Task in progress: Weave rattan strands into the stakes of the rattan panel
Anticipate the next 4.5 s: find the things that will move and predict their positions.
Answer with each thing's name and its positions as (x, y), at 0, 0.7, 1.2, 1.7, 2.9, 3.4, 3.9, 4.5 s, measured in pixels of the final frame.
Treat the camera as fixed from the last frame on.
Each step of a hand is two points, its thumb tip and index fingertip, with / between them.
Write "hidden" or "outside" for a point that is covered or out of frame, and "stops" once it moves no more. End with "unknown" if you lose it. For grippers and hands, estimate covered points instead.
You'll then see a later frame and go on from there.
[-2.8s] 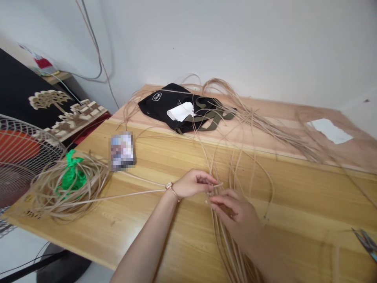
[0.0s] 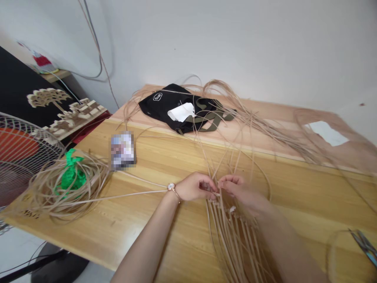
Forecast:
woven rattan panel with long stakes: (231, 216) (232, 216) (231, 214) (231, 214) (217, 209) (215, 211) (215, 212) (218, 214)
long rattan weaving strand: (221, 195) (273, 116) (263, 79) (229, 177) (225, 175) (222, 173) (220, 172) (223, 185)
left hand: (219, 201)/(218, 194) (217, 199)/(216, 195) (218, 199)/(218, 194) (217, 196)/(218, 193) (217, 182)/(215, 185) (220, 183)/(216, 183) (220, 181)/(216, 183) (219, 193)/(221, 189)
right hand: (220, 183)/(220, 188) (298, 95)/(258, 91) (278, 68)/(281, 56) (238, 166)/(247, 178) (219, 206)/(215, 198) (217, 211)/(217, 196) (218, 212)/(218, 197) (223, 201)/(222, 193)

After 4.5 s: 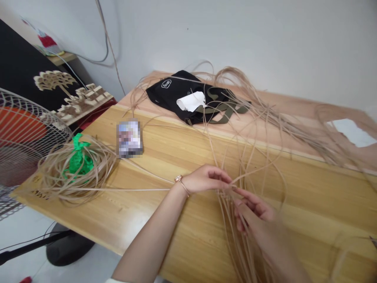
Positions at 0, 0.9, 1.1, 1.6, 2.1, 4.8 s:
woven rattan panel with long stakes: (230, 211) (232, 214) (231, 216) (234, 212) (247, 214) (250, 217)
long rattan weaving strand: (236, 181) (228, 186) (226, 188) (232, 187) (241, 174) (308, 211)
left hand: (232, 189)/(234, 185) (225, 192)/(230, 184) (225, 192)/(229, 185) (226, 191)/(230, 185) (227, 190)/(231, 187) (228, 193)/(227, 187)
right hand: (235, 198)/(232, 189) (229, 192)/(226, 192) (230, 190)/(227, 190) (231, 185)/(230, 181) (252, 178)/(247, 183) unknown

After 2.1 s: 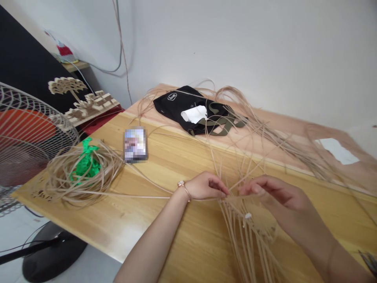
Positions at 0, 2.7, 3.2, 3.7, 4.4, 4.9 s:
woven rattan panel with long stakes: (246, 222) (248, 225) (246, 225) (239, 219) (235, 215) (240, 219)
long rattan weaving strand: (240, 183) (300, 220) (282, 222) (230, 201) (227, 196) (229, 197)

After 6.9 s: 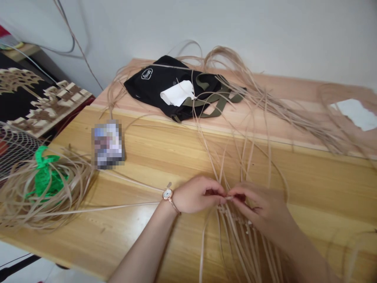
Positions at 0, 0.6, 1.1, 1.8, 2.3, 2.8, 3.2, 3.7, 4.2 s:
right hand: (234, 196)/(229, 200) (234, 201)/(228, 193) (236, 204)/(225, 197) (238, 202)/(230, 201) (239, 203)/(230, 203) (242, 205)/(233, 204) (240, 203)/(232, 202) (239, 205)/(231, 204) (239, 206)/(230, 202)

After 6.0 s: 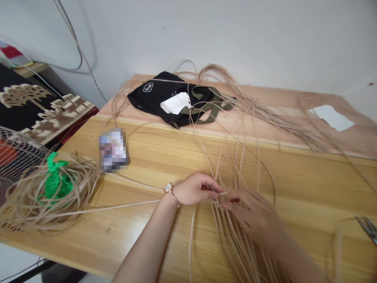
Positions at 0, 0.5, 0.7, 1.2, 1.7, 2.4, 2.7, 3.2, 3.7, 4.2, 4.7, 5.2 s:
woven rattan panel with long stakes: (232, 220) (228, 221) (229, 221) (230, 221) (230, 222) (239, 220) stops
long rattan weaving strand: (224, 194) (224, 194) (224, 194) (224, 194) (224, 194) (230, 196) (231, 197) (236, 183) (239, 181) (239, 183) (227, 187) (220, 188)
right hand: (232, 205)/(223, 206) (232, 210)/(228, 212) (235, 208)/(224, 205) (231, 208)/(224, 209) (229, 207)/(222, 208) (218, 186)/(217, 189) (216, 187)/(217, 189) (222, 184)/(222, 188) (225, 183)/(225, 188) (224, 184)/(225, 187) (213, 179)/(212, 181) (214, 175)/(213, 180)

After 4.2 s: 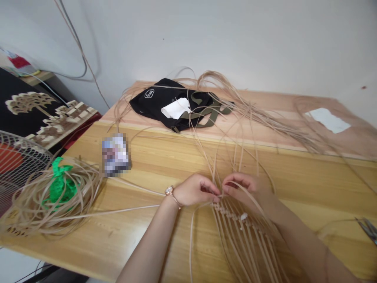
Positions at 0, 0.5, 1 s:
long rattan weaving strand: (238, 185) (226, 190) (220, 190)
right hand: (224, 186)/(224, 189) (213, 181)/(212, 184) (214, 178)/(213, 182)

